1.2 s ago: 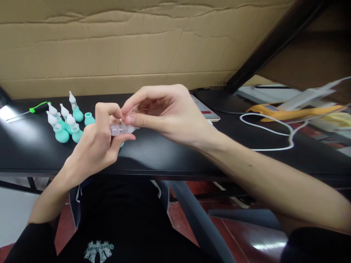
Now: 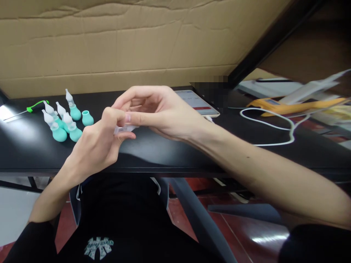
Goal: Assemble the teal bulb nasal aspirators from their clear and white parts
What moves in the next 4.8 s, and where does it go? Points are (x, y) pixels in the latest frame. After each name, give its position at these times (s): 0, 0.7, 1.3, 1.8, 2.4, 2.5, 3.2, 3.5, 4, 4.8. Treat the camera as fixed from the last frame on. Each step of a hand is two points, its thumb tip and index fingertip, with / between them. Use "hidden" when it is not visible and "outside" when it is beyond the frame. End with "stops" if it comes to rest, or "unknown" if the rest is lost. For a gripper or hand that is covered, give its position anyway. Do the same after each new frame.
clear nozzle with white tip: (124, 129) (126, 130) (116, 123) (117, 123) (135, 84) (132, 87) (127, 96) (122, 104) (122, 103) (138, 83)
teal bulb base: (87, 119) (87, 119) (87, 119) (87, 119) (87, 119) (87, 119) (87, 119) (92, 117) (90, 120) (102, 122)
left hand: (135, 134)/(129, 126) (133, 131)/(137, 129) (131, 129)/(120, 118) (135, 131)/(112, 121) (89, 110)/(91, 105) (88, 108)/(90, 105) (88, 111)/(88, 113) (89, 119)/(89, 119) (82, 118)/(87, 120) (93, 123)/(94, 125)
right hand: (117, 124)/(113, 116) (121, 125)/(116, 117) (121, 128)/(119, 119) (121, 131)/(114, 119) (135, 80)/(139, 84) (132, 84)/(136, 87) (125, 92)/(130, 94) (121, 100)/(124, 102) (120, 100)/(124, 102) (131, 85)/(138, 81)

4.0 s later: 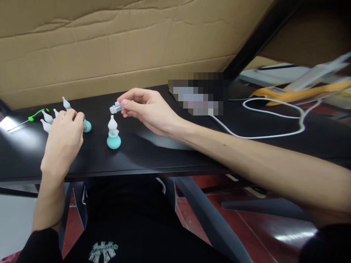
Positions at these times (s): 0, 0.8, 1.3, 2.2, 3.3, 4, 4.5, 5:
clear nozzle with white tip: (117, 107) (129, 88) (111, 129) hidden (98, 134) (96, 132) (96, 132) hidden
teal bulb base: (87, 126) (98, 128) (98, 139) (99, 148) (99, 147) (97, 145) (97, 145) hidden
teal bulb nasal aspirator: hidden hidden hidden hidden hidden (80, 143) (75, 149) (86, 151)
small white plug: (132, 109) (132, 109) hidden hidden hidden hidden (124, 99) (109, 140)
left hand: (81, 124)/(86, 126) (91, 128)/(93, 130) (98, 138)/(99, 131) (96, 144)/(95, 135) (100, 143)/(98, 130) (88, 124)/(92, 115) (74, 143)/(87, 109) unknown
right hand: (115, 104)/(120, 106) (122, 91)/(130, 86) (113, 132)/(105, 139) (94, 135)/(104, 145) (98, 135)/(93, 139) (138, 106)/(132, 111) (120, 101)/(118, 101) (103, 148)/(102, 139)

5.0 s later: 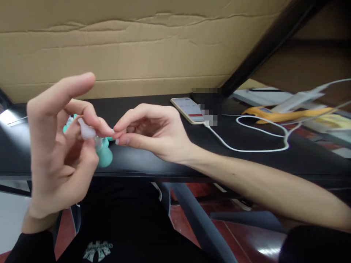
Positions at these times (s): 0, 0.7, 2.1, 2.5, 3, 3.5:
teal bulb nasal aspirator: (100, 148) (114, 139) (122, 138) (121, 137) (133, 138) (125, 140)
small white plug: (117, 140) (117, 128) hidden hidden hidden hidden
left hand: (101, 145)/(117, 79) (112, 125)/(110, 94) (123, 128)/(114, 106) (128, 129)/(115, 110) (130, 143)/(118, 108) (123, 136)/(115, 97)
right hand: (114, 147)/(114, 137) (116, 133)/(121, 122) (122, 127)/(124, 117) (120, 129)/(120, 119) (123, 130)/(124, 130) (123, 125)/(114, 141)

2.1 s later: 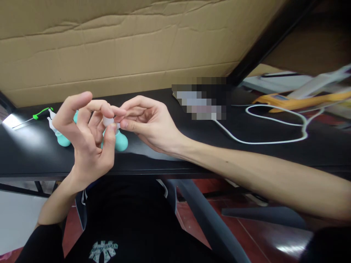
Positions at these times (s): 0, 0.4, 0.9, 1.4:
teal bulb nasal aspirator: (118, 137) (117, 136) (128, 136) (122, 138)
left hand: (119, 126)/(106, 105) (123, 127)/(104, 110) (127, 142)/(106, 108) (120, 134)/(105, 96)
right hand: (118, 126)/(120, 115) (116, 128)/(116, 117) (118, 129)/(120, 128) (118, 124)/(112, 140)

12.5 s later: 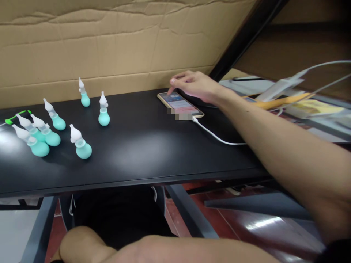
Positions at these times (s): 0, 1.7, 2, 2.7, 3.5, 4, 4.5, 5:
teal bulb nasal aspirator: (104, 115) (104, 115) (104, 115) (97, 117) (100, 144) stops
white aspirator tip: (103, 99) (103, 99) (103, 99) (96, 94) (95, 132) (98, 127) (100, 117) hidden
right hand: (170, 83)/(167, 94) (142, 89)/(140, 100) (107, 100)/(96, 85) (94, 95)/(95, 101) (97, 132)/(96, 140) (102, 127)/(102, 134) (99, 118)/(98, 120) (116, 114)/(113, 115)

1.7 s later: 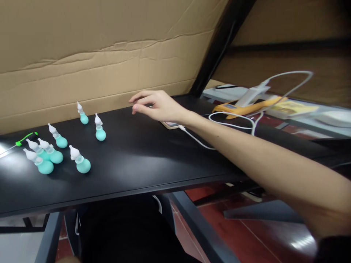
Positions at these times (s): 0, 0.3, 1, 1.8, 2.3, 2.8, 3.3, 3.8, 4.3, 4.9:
teal bulb nasal aspirator: (100, 132) (100, 132) (94, 136) (99, 159) stops
white aspirator tip: (98, 120) (98, 120) (93, 117) (94, 149) (97, 144) (98, 135) hidden hidden hidden hidden
right hand: (132, 108)/(133, 117) (103, 120)/(94, 109) (91, 119)/(92, 123) (95, 149)/(95, 156) (100, 144)/(100, 150) (97, 137)/(96, 138) (114, 129)/(112, 130) (102, 152)/(101, 152) (91, 150)/(93, 151) (92, 150)/(92, 153)

